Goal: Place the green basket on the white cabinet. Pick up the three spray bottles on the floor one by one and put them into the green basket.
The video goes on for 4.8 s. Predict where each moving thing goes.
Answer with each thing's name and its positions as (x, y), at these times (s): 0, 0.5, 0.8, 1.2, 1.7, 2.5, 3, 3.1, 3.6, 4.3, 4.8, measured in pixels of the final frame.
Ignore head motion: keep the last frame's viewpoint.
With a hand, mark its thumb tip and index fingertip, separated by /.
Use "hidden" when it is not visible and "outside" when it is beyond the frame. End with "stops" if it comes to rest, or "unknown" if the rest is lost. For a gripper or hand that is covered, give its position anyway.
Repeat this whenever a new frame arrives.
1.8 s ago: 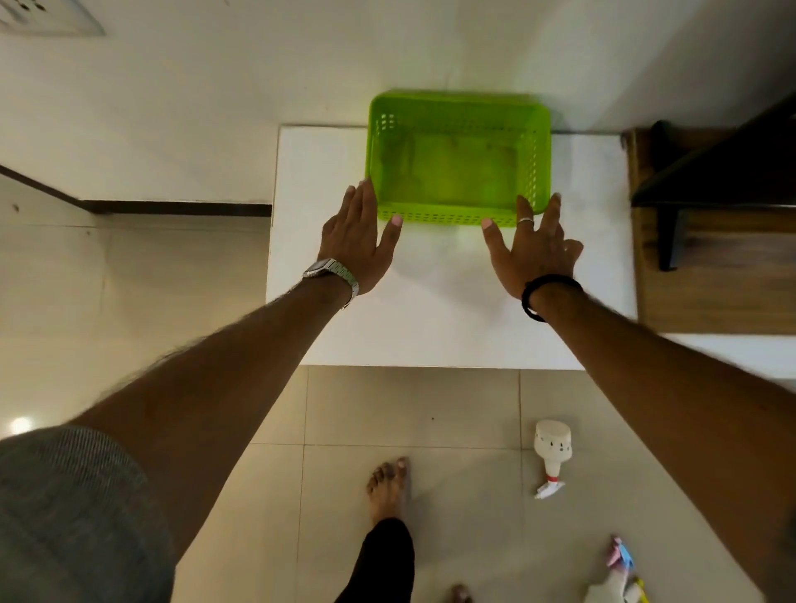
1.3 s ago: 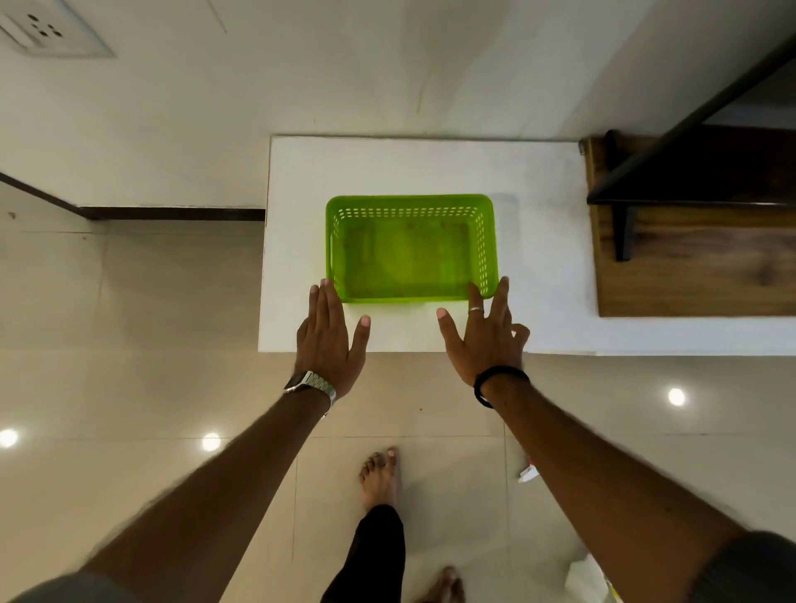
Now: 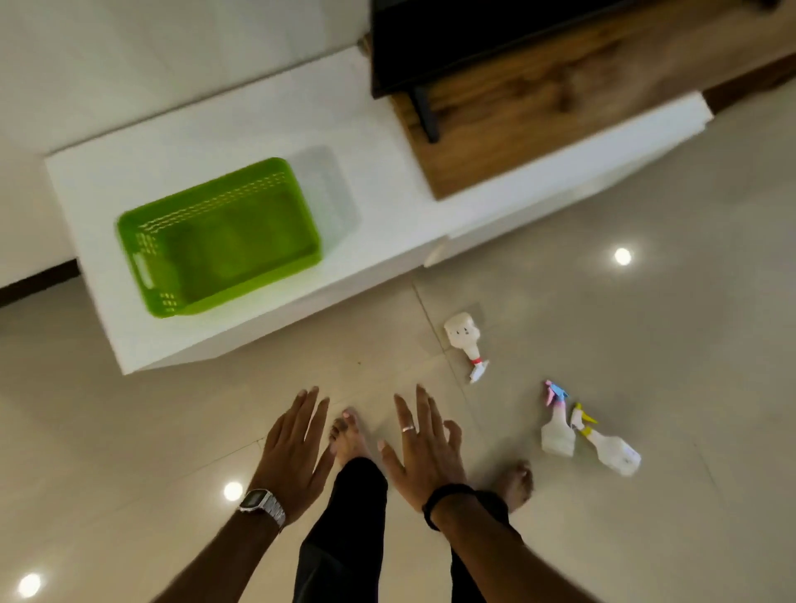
spray bottle with yellow trigger: (609, 448) (609, 448) (609, 448) (609, 448) (602, 445) (694, 395) (447, 251) (379, 250) (188, 249) (185, 271) (173, 272)
left hand: (333, 446)/(323, 402) (546, 422)/(537, 382) (646, 446)/(639, 415) (630, 458)/(614, 428) (618, 450)/(594, 432) (734, 404)/(684, 382) (467, 283)/(427, 242) (388, 280)/(355, 239) (203, 279)/(159, 235) (172, 302)/(154, 272) (262, 398)/(242, 371)
right hand: (385, 438)/(401, 393) (618, 498)/(623, 473) (678, 490)/(690, 477) (622, 469)/(647, 449) (604, 470)/(630, 450) (711, 426)/(707, 401) (452, 261)/(445, 237) (367, 265)/(368, 244) (167, 263)/(184, 243) (174, 290)/(190, 264) (331, 320)/(347, 269)

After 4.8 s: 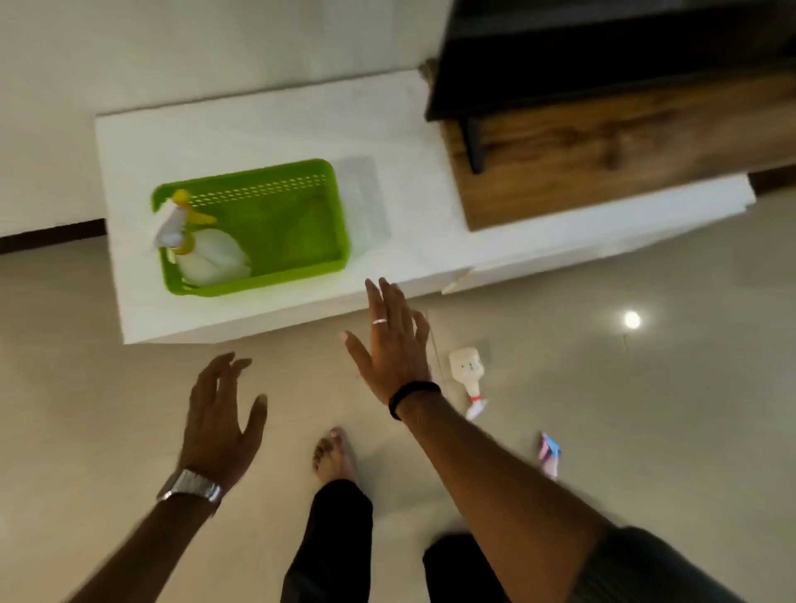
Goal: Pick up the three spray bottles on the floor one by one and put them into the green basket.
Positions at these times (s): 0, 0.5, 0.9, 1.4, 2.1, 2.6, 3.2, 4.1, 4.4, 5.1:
spray bottle with red collar: (469, 375) (469, 375) (473, 382) (476, 390) (542, 264) (271, 191) (263, 207) (258, 214) stops
spray bottle with blue and pink head: (550, 459) (550, 459) (550, 459) (550, 459) (550, 459) (550, 459) (550, 459) (550, 459) (550, 459) (547, 481)
left hand: (260, 397)/(246, 365) (490, 428)/(496, 392) (463, 384)/(492, 374) (467, 407)/(484, 376) (533, 304)/(511, 227) (278, 293)/(224, 238) (286, 331)/(269, 278) (518, 463)/(537, 402) (600, 523)/(620, 477) (557, 489)/(545, 493)
right hand: (347, 330)/(373, 283) (540, 457)/(558, 437) (491, 420)/(506, 419) (499, 410)/(485, 424) (536, 269)/(531, 252) (242, 195)/(270, 177) (240, 215)/(264, 200) (518, 434)/(539, 399) (611, 507)/(631, 488) (564, 498)/(558, 498)

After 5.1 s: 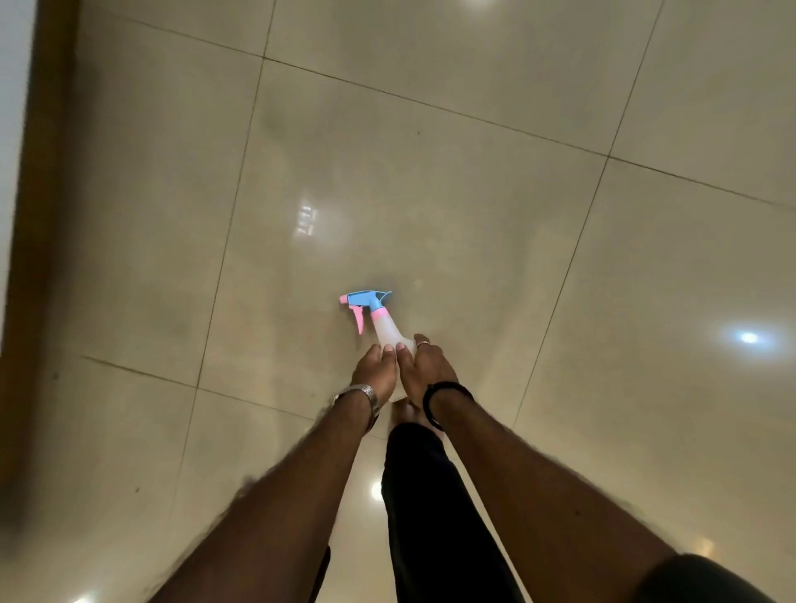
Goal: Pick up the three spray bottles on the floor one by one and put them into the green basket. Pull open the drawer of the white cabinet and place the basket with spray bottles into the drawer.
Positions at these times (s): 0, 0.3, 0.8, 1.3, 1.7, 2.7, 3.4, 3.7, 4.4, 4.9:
spray bottle with blue and pink head: (391, 336) (375, 336) hidden hidden hidden outside outside stops
left hand: (388, 345)/(395, 357) (374, 367)/(384, 343) unknown
right hand: (401, 347)/(417, 339) (387, 342)/(398, 330) unknown

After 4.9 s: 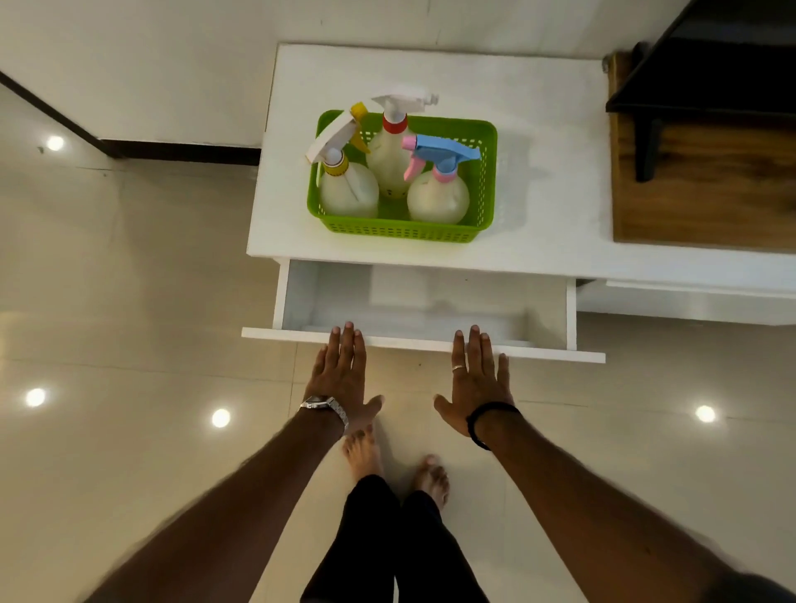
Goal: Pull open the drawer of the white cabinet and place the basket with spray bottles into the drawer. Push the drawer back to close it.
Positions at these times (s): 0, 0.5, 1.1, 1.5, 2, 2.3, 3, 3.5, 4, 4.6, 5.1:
green plastic basket: (403, 178) (403, 178) (403, 178) (403, 178) (404, 178) (403, 178) (384, 350) (380, 368) (372, 374) (355, 375) (352, 375)
white cabinet drawer: (424, 316) (421, 356) (418, 380) stops
left hand: (383, 392)/(355, 328) (372, 472)/(348, 403) (365, 543)/(344, 470) (335, 360)/(316, 314) (307, 179)/(315, 201) (310, 196)/(317, 205) (293, 384)/(307, 378) (306, 345)/(322, 375) (313, 337)/(324, 370) (337, 448)/(348, 436) (308, 456)/(339, 461)
right hand: (436, 394)/(461, 333) (436, 468)/(461, 408) (434, 520)/(458, 456) (474, 373)/(498, 333) (493, 199)/(495, 188) (497, 213)/(483, 202) (477, 386)/(468, 357) (441, 394)/(439, 382) (437, 400)/(432, 389) (412, 416)/(428, 380) (476, 473)/(485, 487)

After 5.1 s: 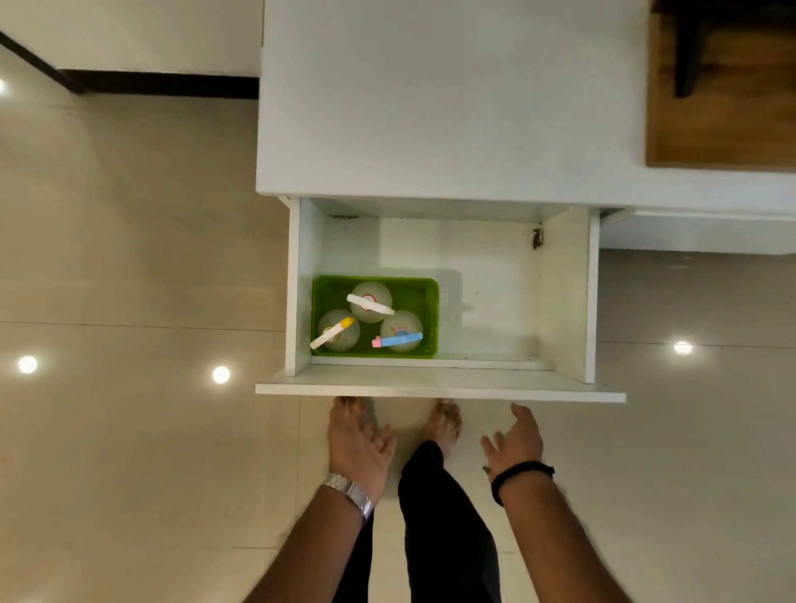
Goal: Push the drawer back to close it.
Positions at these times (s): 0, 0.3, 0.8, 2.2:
white cabinet drawer: (442, 318) (447, 317) (452, 284) (450, 209)
left hand: (344, 392)/(371, 396) (326, 350)/(367, 355) (349, 299)/(357, 334) (330, 171)/(371, 199)
right hand: (508, 400)/(513, 413) (531, 357)/(502, 363) (497, 309)/(498, 324) (518, 172)/(500, 196)

